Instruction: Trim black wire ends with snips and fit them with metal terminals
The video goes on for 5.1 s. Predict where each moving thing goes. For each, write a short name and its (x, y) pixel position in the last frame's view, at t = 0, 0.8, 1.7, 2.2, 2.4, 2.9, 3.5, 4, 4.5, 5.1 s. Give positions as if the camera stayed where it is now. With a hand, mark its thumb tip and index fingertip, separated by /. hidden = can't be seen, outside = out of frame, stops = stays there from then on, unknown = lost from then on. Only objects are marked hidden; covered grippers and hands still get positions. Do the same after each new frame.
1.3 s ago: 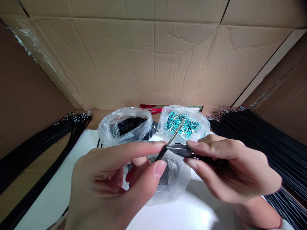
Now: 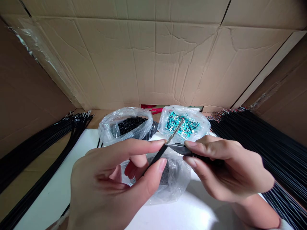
black cable with stripped ends: (159, 154) (158, 147) (162, 151) (163, 151) (163, 151) (162, 149) (162, 149) (157, 146) (160, 149) (159, 149)
left hand: (152, 159)/(162, 148) (145, 149)/(153, 175) (146, 151)/(161, 169) (160, 150)/(172, 166) (161, 152)/(165, 175) (161, 154)/(168, 166) (162, 153)/(169, 160) (153, 144)/(165, 165) (160, 149)/(166, 169) (149, 149)/(160, 173)
right hand: (184, 155)/(180, 153) (184, 155)/(183, 149) (188, 154)/(183, 157) (186, 155)/(184, 163) (187, 157)/(183, 156) (185, 158)/(183, 158) (186, 154)/(182, 151) (186, 157)/(189, 145) (186, 151)/(180, 158) (186, 155)/(178, 150)

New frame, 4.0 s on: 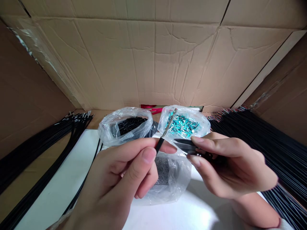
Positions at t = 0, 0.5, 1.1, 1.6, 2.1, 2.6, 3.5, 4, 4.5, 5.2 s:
black thread snips: (198, 150) (192, 150) (194, 151) (197, 152) (193, 151) (194, 153) (193, 152) (195, 153) (195, 154) (194, 155)
black cable with stripped ends: (159, 145) (162, 148) (161, 148) (162, 150) (162, 151) (163, 155) (162, 152) (157, 151) (159, 151) (162, 156)
left hand: (155, 143)/(167, 164) (162, 148)/(168, 168) (150, 147)/(162, 173) (146, 149)/(160, 176) (163, 146)/(180, 180) (164, 146)/(178, 183) (163, 144)/(177, 178) (159, 149)/(163, 182) (162, 158)/(155, 184) (160, 157)/(159, 167)
right hand: (188, 156)/(192, 143) (188, 150)/(182, 157) (188, 154)/(181, 149) (190, 155)/(188, 157) (190, 151)/(186, 160) (190, 154)/(190, 134) (187, 152)/(183, 143) (185, 156)/(198, 133) (186, 157)/(194, 132) (185, 160)/(183, 158)

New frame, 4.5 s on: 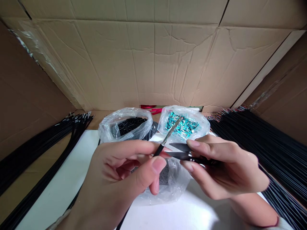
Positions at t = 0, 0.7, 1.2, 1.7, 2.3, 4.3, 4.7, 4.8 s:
black thread snips: (192, 155) (191, 155) (190, 156) (189, 154) (192, 154) (186, 155) (185, 152) (185, 151)
black cable with stripped ends: (158, 151) (160, 157) (156, 162) (152, 159) (151, 160) hidden hidden (160, 150)
left hand: (161, 158)/(153, 184) (159, 157)/(158, 167) (150, 155)/(156, 162) (148, 152)/(154, 152) (154, 152)/(165, 152) unknown
right hand: (184, 157)/(190, 133) (183, 160)/(181, 158) (189, 158)/(183, 162) (188, 150)/(185, 158) (185, 156)/(185, 163) (183, 159)/(178, 158) (183, 157)/(181, 153) (182, 157)/(181, 153)

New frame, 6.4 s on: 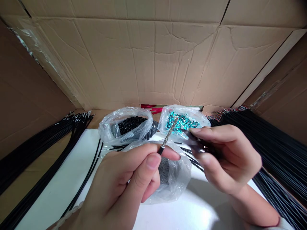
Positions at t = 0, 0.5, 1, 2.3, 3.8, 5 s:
black thread snips: (200, 144) hidden hidden (181, 155) stops
black cable with stripped ends: (160, 151) (159, 149) (157, 149) (161, 156) (158, 157) (157, 153)
left hand: (157, 151)/(168, 166) (151, 149)/(162, 175) (143, 148)/(159, 177) (156, 156)/(157, 187) (160, 160)/(162, 190) (157, 154)/(137, 196)

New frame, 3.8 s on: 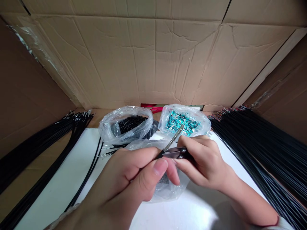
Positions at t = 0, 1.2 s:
left hand: (162, 160)/(164, 190) (159, 154)/(139, 195)
right hand: (168, 162)/(186, 164) (171, 156)/(185, 164)

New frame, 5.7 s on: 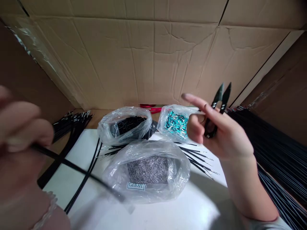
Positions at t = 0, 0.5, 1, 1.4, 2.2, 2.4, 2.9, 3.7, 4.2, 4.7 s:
black thread snips: (217, 110) (171, 153) (180, 151) (181, 157) (197, 149) (200, 148) (199, 148) (209, 150) (200, 128) (189, 161)
black cable with stripped ends: hidden hidden (136, 188) (134, 189) (150, 140) (150, 140) (152, 142) (160, 139) (166, 152) (173, 196)
right hand: (204, 106)/(186, 98) (156, 168)/(140, 129) (160, 158)/(143, 159) (164, 158)/(142, 157) (179, 145)/(167, 116) (180, 145)/(166, 127) (178, 142)/(169, 123) (177, 142)/(178, 145) (172, 147)/(170, 148) (174, 196)/(174, 186)

